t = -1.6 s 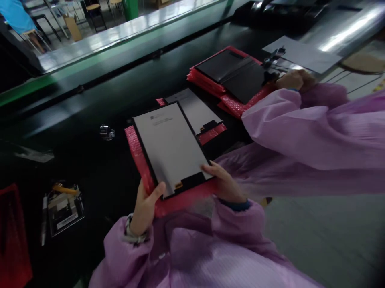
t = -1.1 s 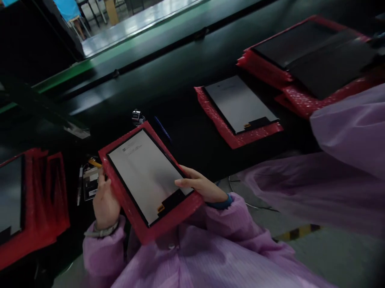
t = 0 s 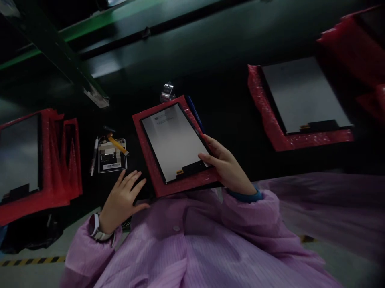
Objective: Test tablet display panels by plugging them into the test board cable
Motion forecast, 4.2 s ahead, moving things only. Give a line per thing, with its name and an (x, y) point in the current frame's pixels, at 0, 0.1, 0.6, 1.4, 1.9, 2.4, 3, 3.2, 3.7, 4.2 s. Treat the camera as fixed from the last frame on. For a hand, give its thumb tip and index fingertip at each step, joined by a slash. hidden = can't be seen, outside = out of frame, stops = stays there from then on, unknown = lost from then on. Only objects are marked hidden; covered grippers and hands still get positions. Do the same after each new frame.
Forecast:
tablet display panel: (175, 142) (175, 143) (171, 143) (164, 146) stops
red bubble wrap sleeve: (175, 147) (175, 147) (170, 146) (169, 140) stops
orange and black ribbon cable: (122, 150) (122, 150) (122, 150) (121, 140) (134, 127) (128, 122) (132, 132) (136, 137) (140, 140) (141, 138)
left hand: (150, 203)/(148, 179) (145, 201)/(148, 185) (128, 177)/(133, 177) (155, 144)/(156, 142) (159, 142)/(162, 152) (156, 141)/(154, 154) (163, 178)/(161, 175) (167, 185)/(167, 178) (168, 185)/(169, 183) (167, 187)/(170, 180)
right hand: (198, 152)/(198, 133) (197, 153)/(198, 134) (190, 158)/(194, 138) (157, 146)/(158, 149) (166, 138)/(167, 143) (157, 148)/(159, 144) (157, 159)/(162, 157) (161, 163)/(166, 162) (164, 167)/(170, 166) (163, 166)/(169, 163)

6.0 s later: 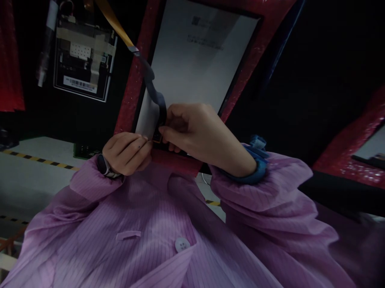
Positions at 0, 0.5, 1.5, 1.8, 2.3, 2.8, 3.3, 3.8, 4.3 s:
orange and black ribbon cable: (138, 54) (140, 47) (140, 55) (140, 55) (140, 56) (138, 55) (141, 58) (130, 62) (130, 62)
left hand: (147, 149)/(149, 145) (147, 152)/(157, 143) (147, 154)/(156, 150) (147, 153)/(152, 147) (152, 162)/(157, 149) (154, 158)/(160, 147) (158, 156)/(164, 142) (107, 107)/(105, 85) (107, 96)/(102, 75)
right hand: (159, 131)/(167, 135) (161, 126)/(168, 134) (162, 130)/(169, 139) (162, 130)/(168, 139) (162, 131)/(169, 140) (160, 129)/(170, 137) (179, 88)/(186, 105) (214, 125)/(209, 131) (214, 123)/(205, 129)

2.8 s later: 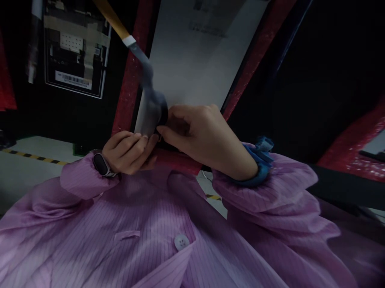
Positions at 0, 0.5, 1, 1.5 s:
orange and black ribbon cable: (134, 47) (137, 50) (126, 55) (126, 55)
left hand: (154, 157)/(159, 145) (157, 155)/(163, 141) (103, 105)/(99, 81) (103, 93)/(96, 70)
right hand: (159, 128)/(170, 135) (179, 82)/(186, 101) (216, 122)/(210, 127) (216, 120)/(206, 126)

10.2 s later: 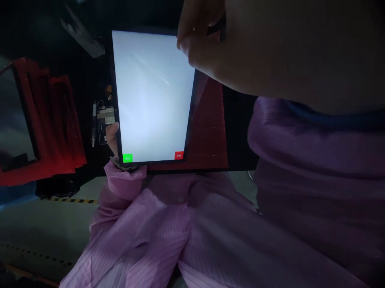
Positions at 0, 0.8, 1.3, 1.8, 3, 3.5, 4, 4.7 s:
tablet display panel: (153, 98) hidden hidden (146, 102) (148, 108) (175, 108) (180, 98) (189, 104)

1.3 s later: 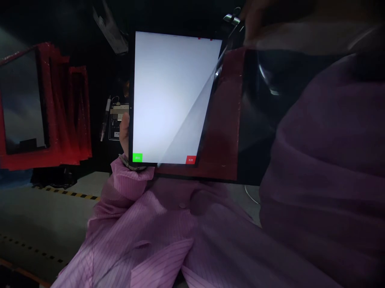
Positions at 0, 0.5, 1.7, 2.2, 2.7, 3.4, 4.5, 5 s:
tablet display panel: hidden (165, 102) (169, 108) (200, 112) (205, 103) (212, 112) (196, 110) (192, 109)
orange and black ribbon cable: hidden hidden (145, 102) (145, 102) (145, 102) (145, 102) (145, 102) (153, 104)

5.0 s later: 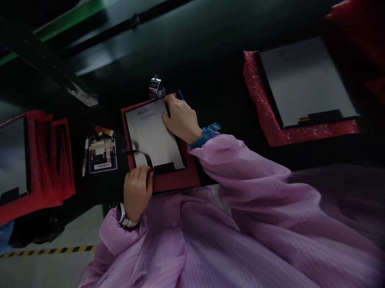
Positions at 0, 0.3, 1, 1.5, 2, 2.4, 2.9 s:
tablet display panel: (154, 138) (154, 137) (154, 137) (154, 137) (155, 137) (155, 137) (153, 147)
orange and black ribbon cable: (120, 141) (122, 140) (123, 138) (123, 139) (128, 135) (120, 145) (120, 145)
left hand: (151, 172)/(151, 171) (151, 171)/(151, 171) (147, 170)/(151, 171) (148, 171)/(151, 171) (150, 162)/(139, 161) (125, 159)/(120, 160) (139, 174)/(131, 166)
right hand: (166, 113)/(162, 102) (164, 110)/(161, 100) (166, 111)/(165, 103) (164, 110)/(165, 105) (163, 110)/(165, 104) (163, 108)/(165, 96) (155, 103)/(161, 102)

